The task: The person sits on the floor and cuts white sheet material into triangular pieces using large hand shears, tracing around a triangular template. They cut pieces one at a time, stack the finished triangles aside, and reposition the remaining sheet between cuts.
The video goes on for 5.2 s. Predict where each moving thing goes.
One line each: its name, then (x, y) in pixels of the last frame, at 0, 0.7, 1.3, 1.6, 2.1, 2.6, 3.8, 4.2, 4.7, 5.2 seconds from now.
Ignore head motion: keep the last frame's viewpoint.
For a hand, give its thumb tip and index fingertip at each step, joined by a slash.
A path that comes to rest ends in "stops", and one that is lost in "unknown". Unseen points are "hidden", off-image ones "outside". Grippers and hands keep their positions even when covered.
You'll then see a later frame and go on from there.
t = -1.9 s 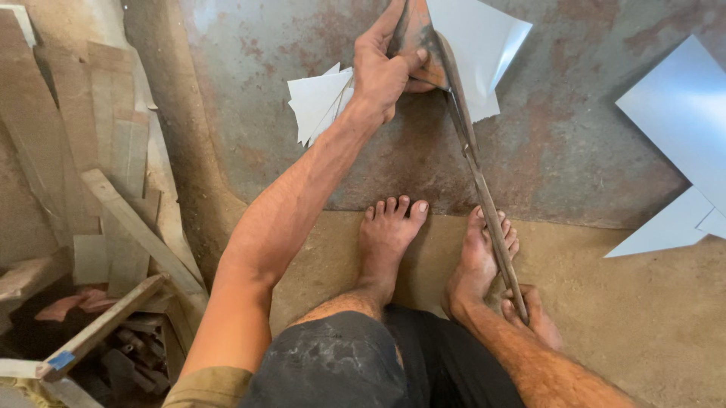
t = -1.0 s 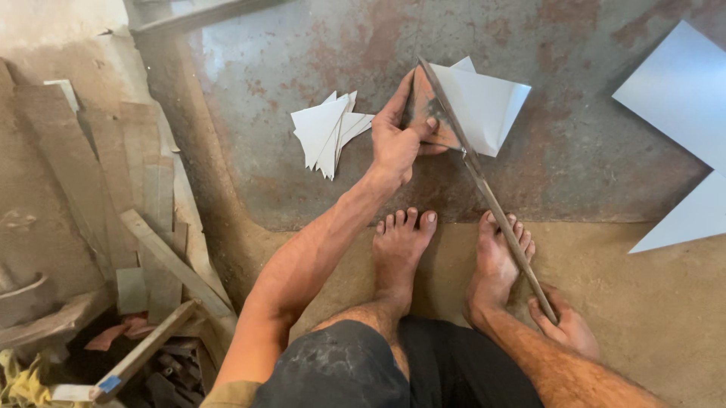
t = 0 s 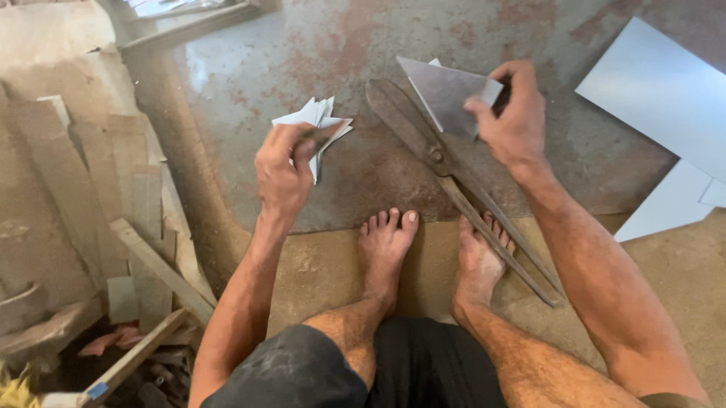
large metal hand shears: (438, 156) (438, 156) (438, 156) (438, 156) (438, 156) (445, 126) (437, 136) (436, 138) (427, 137) (439, 131)
orange triangular template: (323, 134) (418, 187) (423, 171) (424, 168) (413, 154) (324, 4) (346, 45) (345, 44) (344, 51) (375, 86)
small white sheet piece: (451, 93) (448, 208) (450, 203) (451, 199) (448, 174) outside (375, 17) (375, 16) (373, 23) (393, 44)
left hand: (303, 140)/(308, 122) (410, 186)/(409, 171) (416, 184)/(391, 136) (419, 182)/(391, 139) (409, 155)/(396, 129) outside (348, 49)/(327, 45) (346, 50)/(326, 44) (347, 58)/(326, 52) (375, 90)/(355, 82)
right hand: (462, 98)/(493, 75) (444, 204)/(443, 171) (449, 181)/(452, 160) (449, 178)/(454, 158) (472, 189)/(489, 144) (526, 261)/(551, 246) (505, 290)/(506, 276) (506, 282)/(512, 283) (496, 275)/(504, 265) (502, 269)/(519, 279)

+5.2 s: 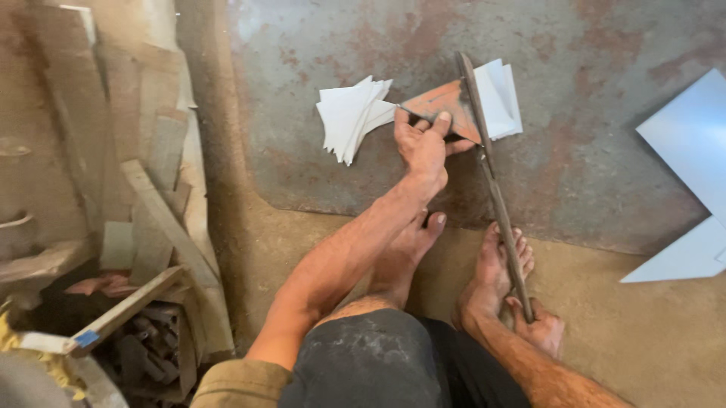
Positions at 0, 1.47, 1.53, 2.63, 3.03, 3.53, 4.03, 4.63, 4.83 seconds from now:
large metal hand shears: (487, 159) (450, 90) stops
orange triangular template: (447, 109) (327, 90) (326, 90) (438, 155) (434, 158) stops
long white sheet strip: (692, 138) hidden hidden (559, 190) (555, 190) stops
left hand: (446, 113)/(426, 100) (321, 110)/(318, 73) (316, 103)/(314, 76) (423, 176)/(415, 146) (414, 178)/(409, 154) (411, 179)/(407, 156) (413, 180)/(408, 157) (439, 163)/(420, 115) (435, 164)/(426, 116)

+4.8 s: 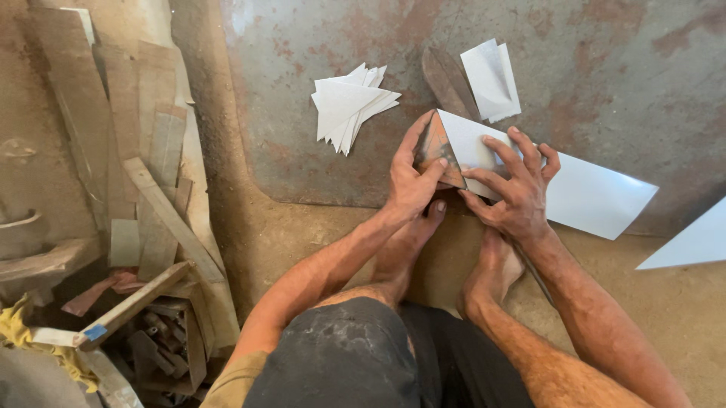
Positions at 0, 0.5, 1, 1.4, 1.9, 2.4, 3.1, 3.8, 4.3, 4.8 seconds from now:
large metal hand shears: (450, 88) (450, 88) (497, 196) (478, 152) (494, 169) (491, 168) (476, 166) (474, 162) (458, 120) (458, 120)
orange triangular template: (438, 153) (438, 155) (440, 131) (428, 52) (441, 59) (446, 61) (439, 66) (435, 118) (339, 91) (444, 146)
long white sheet strip: (556, 181) (552, 186) (549, 151) (545, 70) (560, 80) (564, 89) (559, 101) (572, 140) (564, 136) (533, 155)
left hand: (441, 162)/(429, 115) (446, 167)/(430, 118) (438, 143)/(426, 86) (431, 49)/(420, 5) (442, 54)/(435, 9) (448, 67)/(437, 12) (445, 80)/(435, 23) (431, 123)/(421, 72) (325, 104)/(318, 84) (416, 131)/(415, 109)
right hand: (462, 193)/(468, 174) (464, 196)/(469, 178) (513, 238)/(529, 217) (540, 303)/(561, 295) (516, 316)/(517, 303) (529, 320)/(540, 312) (513, 312)/(520, 299) (509, 299)/(529, 307) (519, 160)/(560, 95) (501, 145)/(494, 127)

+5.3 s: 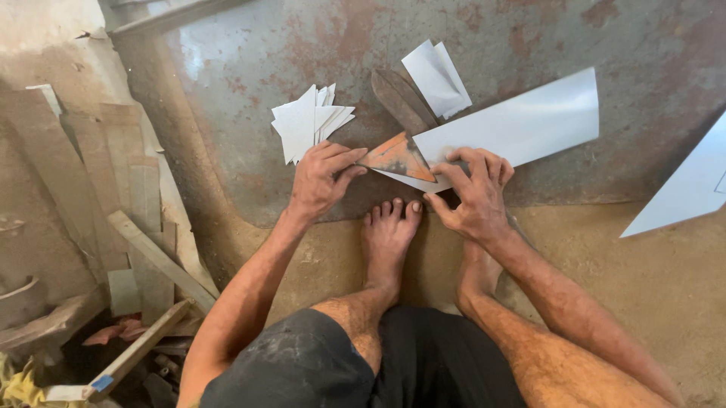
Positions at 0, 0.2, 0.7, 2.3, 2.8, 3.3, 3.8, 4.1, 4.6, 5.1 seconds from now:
large metal hand shears: (413, 113) (413, 113) (413, 113) (475, 185) (467, 164) (461, 159) (456, 153) (459, 150) (408, 90) (408, 90)
orange triangular template: (399, 159) (414, 165) (417, 165) (377, 33) (398, 77) (395, 75) (413, 111) (409, 117) (293, 123) (293, 120)
long white sheet strip: (505, 130) (517, 119) (520, 117) outside (513, 28) (512, 23) (536, 53) (535, 47) (535, 47) (564, 58)
left hand: (369, 172)/(367, 147) (376, 175)/(375, 155) (376, 172)/(379, 154) (370, 22)/(380, 15) (396, 62)/(404, 63) (396, 57)/(403, 57) (408, 97)/(415, 94) (400, 106)/(408, 101) (344, 152)/(337, 144) (294, 136)/(279, 116)
right hand: (432, 196)/(439, 173) (444, 195)/(449, 179) (447, 195)/(451, 181) (488, 237)/(489, 208) (527, 313)/(526, 302) (516, 295)/(526, 296) (521, 295)/(526, 278) (515, 279)/(532, 287) (528, 168)/(543, 134) (533, 75)/(540, 48)

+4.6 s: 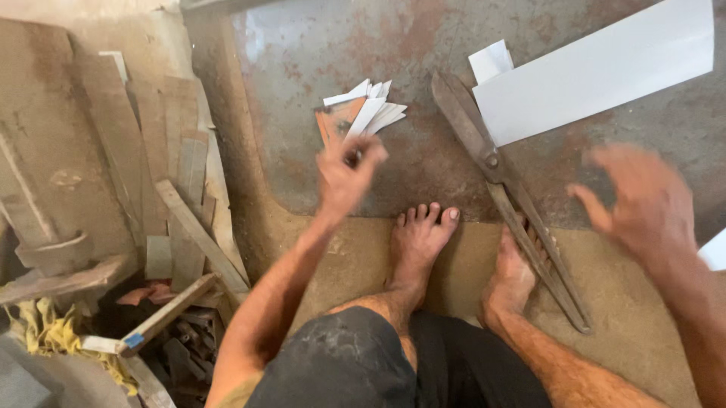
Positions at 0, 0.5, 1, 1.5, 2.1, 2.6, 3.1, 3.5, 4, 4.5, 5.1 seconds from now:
large metal hand shears: (491, 161) (491, 161) (491, 161) (491, 161) (491, 161) (491, 161) (496, 164) (504, 166) (508, 165) (501, 163) (500, 168)
orange triangular template: (338, 120) (337, 117) (456, 161) (456, 164) (458, 163) (458, 160) (426, 93) (434, 16) (452, 63) (450, 62) (464, 109)
long white sheet strip: (596, 70) (628, 86) (528, 168) (530, 171) (532, 169) (535, 170) (524, 94) (524, 18) (545, 68) (538, 72) (556, 123)
left hand: (383, 154)/(377, 145) (336, 132)/(325, 111) (443, 168)/(434, 150) (433, 184)/(431, 163) (439, 186)/(432, 160) (462, 168)/(445, 127) (434, 97)/(409, 43) outside (456, 64)/(442, 14) (453, 66)/(440, 18) (469, 117)/(455, 73)
right hand: (569, 193)/(591, 160) (591, 100)/(603, 73) (483, 197)/(506, 147) (481, 205)/(486, 186) (481, 203)/(486, 185) (484, 205)/(486, 183) (547, 290)/(580, 272) (548, 318)/(566, 295) (551, 321)/(553, 309) (545, 310)/(556, 314) (546, 313)/(553, 298)

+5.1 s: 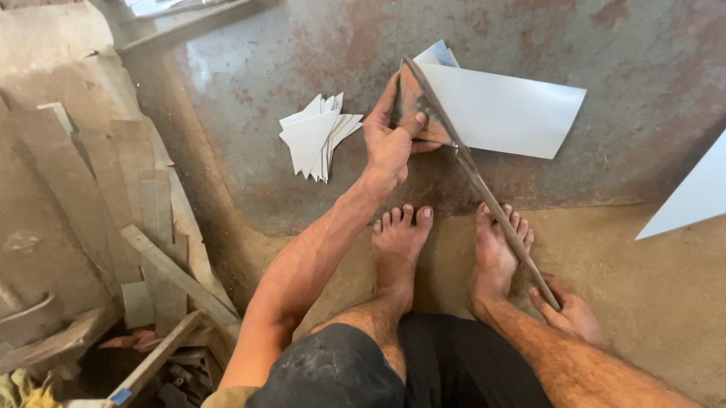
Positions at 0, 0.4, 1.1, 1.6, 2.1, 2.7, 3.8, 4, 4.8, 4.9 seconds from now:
large metal hand shears: (465, 159) (460, 157) (420, 116) (420, 116) (420, 116) (420, 116) (420, 116) (420, 116) (470, 151) (473, 154)
orange triangular template: (417, 109) (412, 115) (332, 133) (434, 166) (422, 170) (421, 169) (411, 185) (412, 185) (364, 36) (367, 32)
long white sheet strip: (505, 111) (502, 110) (496, 102) (496, 130) (490, 133) (492, 133) (491, 152) (491, 151) (422, 16) (406, 19)
left hand: (423, 116)/(403, 75) (410, 120)/(393, 75) (323, 144)/(317, 130) (422, 181)/(425, 136) (383, 180)/(384, 161) (402, 192)/(390, 154) (412, 176)/(420, 170) (413, 175)/(419, 166) (349, 13)/(354, 6) (347, 6)/outside
right hand: (530, 293)/(535, 276) (519, 279)/(540, 286) (484, 98)/(501, 84) (445, 199)/(459, 156) (446, 201)/(453, 176) (448, 197)/(455, 176) (435, 167)/(421, 158) (431, 167)/(422, 161) (543, 293)/(553, 287) (542, 299)/(547, 287)

